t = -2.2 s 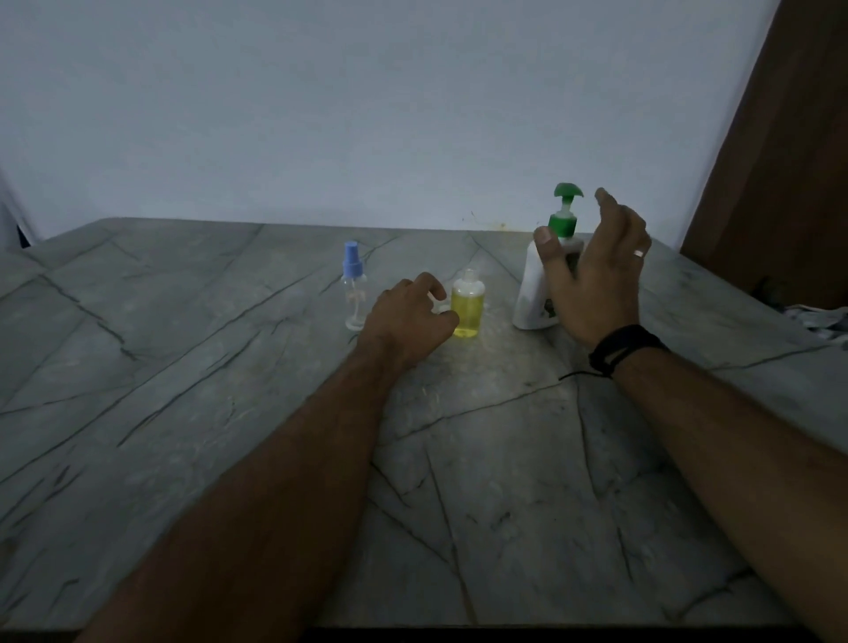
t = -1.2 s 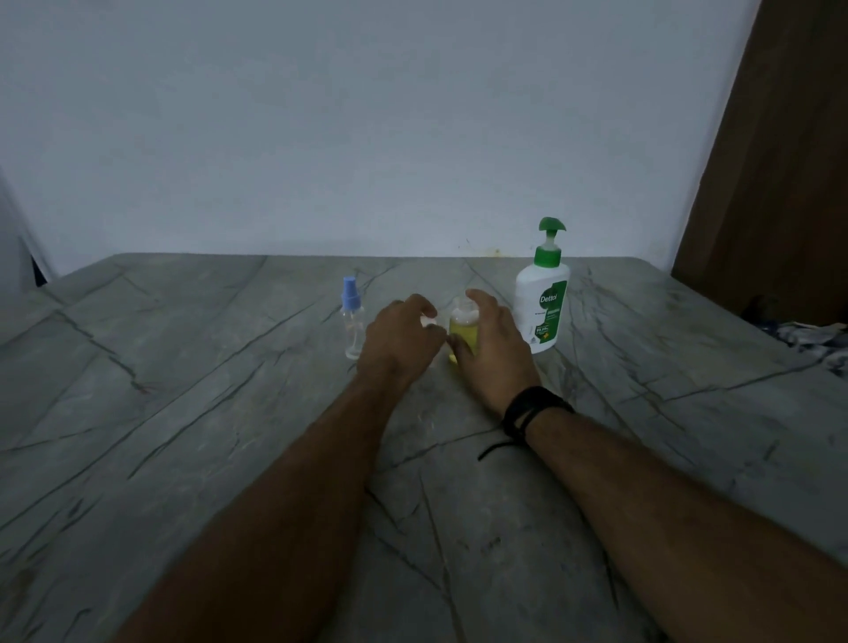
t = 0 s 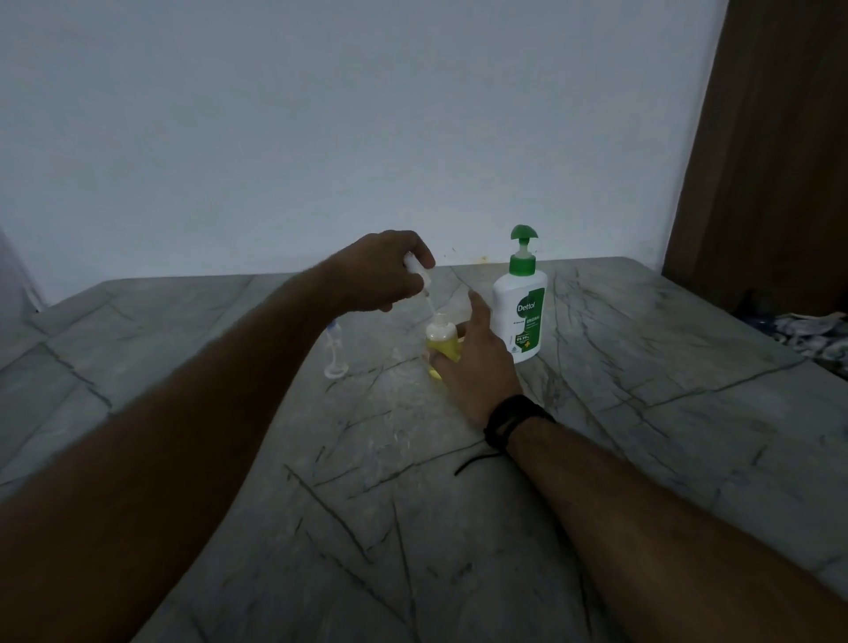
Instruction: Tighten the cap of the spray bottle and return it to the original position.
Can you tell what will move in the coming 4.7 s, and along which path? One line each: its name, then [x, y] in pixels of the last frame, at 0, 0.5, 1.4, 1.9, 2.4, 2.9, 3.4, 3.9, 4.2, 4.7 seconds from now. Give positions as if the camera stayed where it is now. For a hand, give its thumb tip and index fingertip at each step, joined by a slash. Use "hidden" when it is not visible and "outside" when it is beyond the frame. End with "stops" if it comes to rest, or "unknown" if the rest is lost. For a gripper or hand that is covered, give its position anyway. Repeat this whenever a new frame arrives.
small clear bottle of yellow liquid: [441, 346] [441, 347] [438, 349] [438, 348] [438, 349] [439, 354] [423, 311] [426, 276] [421, 282] [421, 282]
white spray cap with dip tube: [416, 270] [439, 297] [441, 301] [445, 301] [438, 302] [436, 309] [420, 279] [422, 252] stops
left hand: [421, 281]/[430, 264] [460, 307]/[434, 304] [449, 312]/[442, 316] [448, 315]/[448, 309] [456, 317]/[433, 296] [455, 339]/[433, 317] [437, 299]/[414, 285] [439, 287]/[413, 265] [447, 294]/[409, 267] [438, 354]/[423, 330]
right hand: [426, 348]/[472, 289] [425, 347]/[472, 290] [421, 352]/[476, 290] [420, 351]/[476, 290] [419, 353]/[475, 291] [422, 356]/[471, 296] [439, 359]/[456, 298] [437, 360]/[443, 310] [438, 359]/[443, 312] [448, 356]/[444, 325]

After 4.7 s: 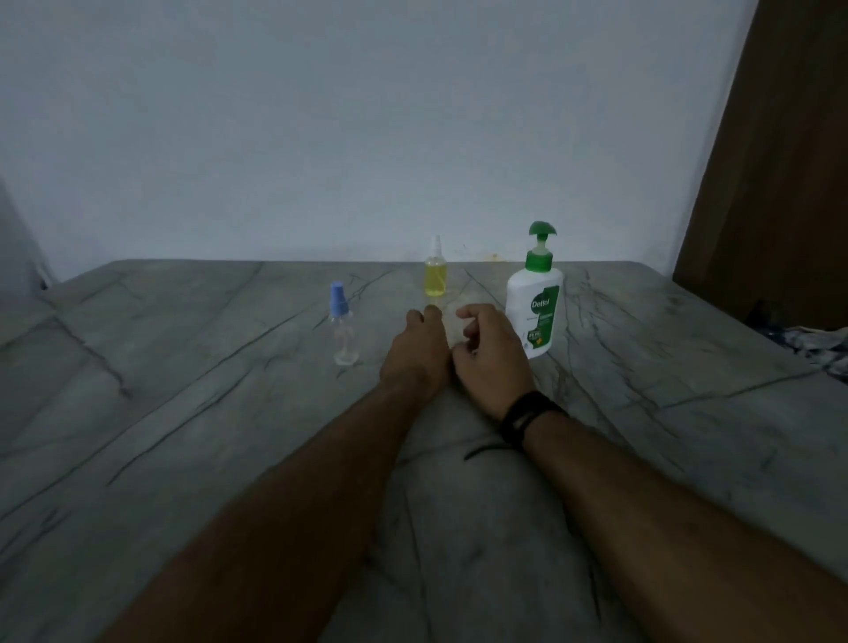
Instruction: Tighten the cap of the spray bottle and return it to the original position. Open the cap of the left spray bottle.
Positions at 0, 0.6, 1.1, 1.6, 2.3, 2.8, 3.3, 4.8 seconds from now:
small clear spray bottle: [343, 339] [343, 339] [387, 326] [432, 330] [437, 335] [438, 337] [438, 338] [429, 332]
blue spray cap: [338, 300] [338, 300] [383, 297] [430, 298] [432, 294] [434, 297] [425, 288] hidden
left hand: [449, 344]/[436, 320] [361, 364]/[312, 325] [403, 329]/[382, 314] [448, 330]/[428, 329] [445, 307]/[429, 290] [430, 302]/[418, 292] [442, 301]/[429, 281] [437, 342]/[419, 329]
right hand: [460, 345]/[458, 315] [453, 354]/[454, 327] [428, 355]/[443, 313] [431, 348]/[436, 305] [425, 350]/[435, 320] [423, 348]/[436, 308] [424, 351]/[436, 312] [449, 261]/[455, 222]

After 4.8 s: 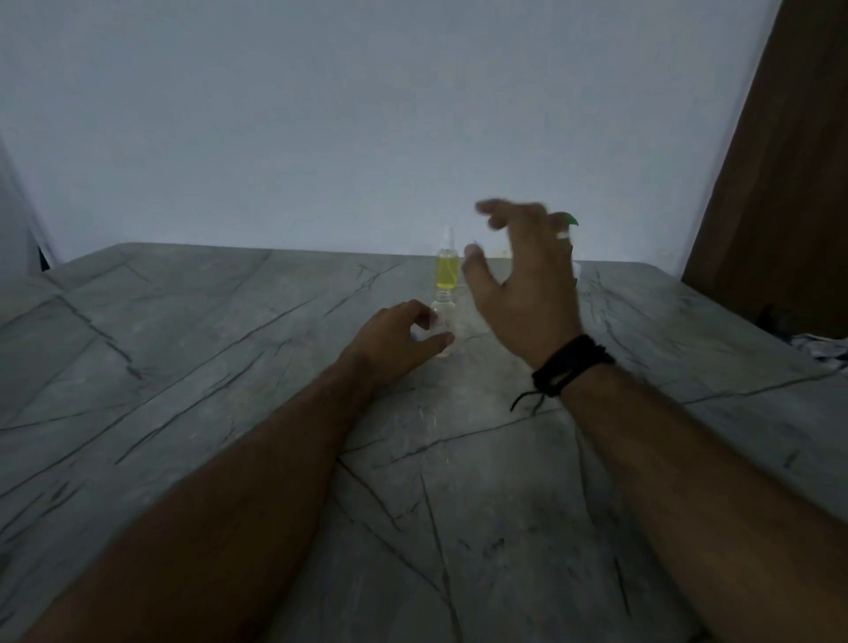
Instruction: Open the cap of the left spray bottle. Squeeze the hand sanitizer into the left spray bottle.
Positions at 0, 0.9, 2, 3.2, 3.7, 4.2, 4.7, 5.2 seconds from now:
white Dettol bottle with green pump: [575, 274] [533, 301] [491, 313] [522, 316] [513, 311] [506, 312] [504, 319] [501, 331]
left hand: [453, 335]/[434, 321] [453, 333]/[434, 319] [453, 332]/[433, 318] [452, 333]/[432, 320] [453, 334]/[433, 319] [455, 319]/[429, 296] [458, 319]/[433, 299] [452, 323]/[436, 307]
right hand: [474, 249]/[481, 209] [526, 300]/[558, 225] [447, 311]/[471, 235] [493, 292]/[532, 222] [499, 298]/[537, 219] [497, 319]/[513, 227] [467, 320]/[482, 223] [467, 329]/[459, 247]

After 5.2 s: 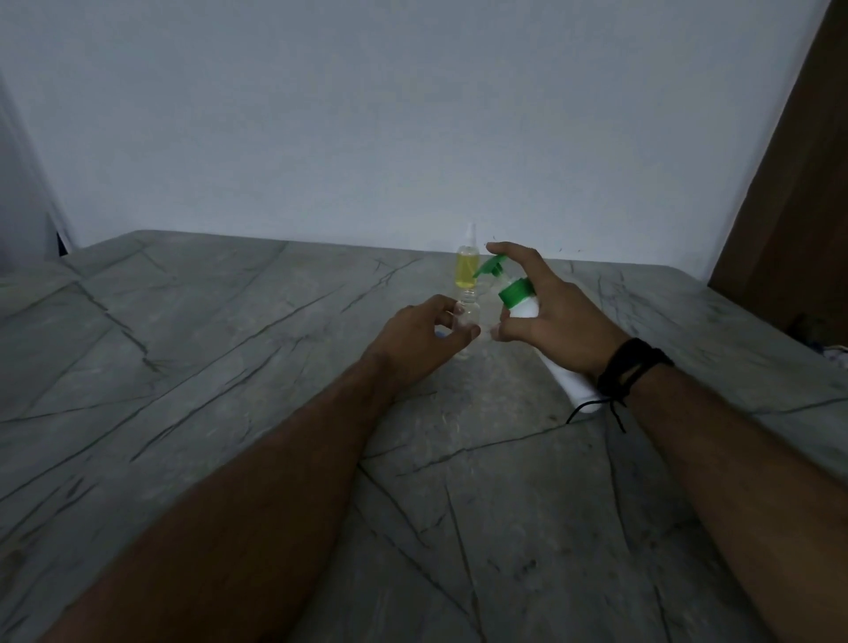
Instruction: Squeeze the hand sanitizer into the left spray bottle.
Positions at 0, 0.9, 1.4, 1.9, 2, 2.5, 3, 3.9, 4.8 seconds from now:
white Dettol bottle with green pump: [542, 338] [526, 349] stops
right hand: [493, 332]/[488, 245] [488, 349]/[466, 267] [488, 348]/[471, 272] [495, 343]/[479, 270] [495, 343]/[481, 269] [492, 344]/[478, 267] stops

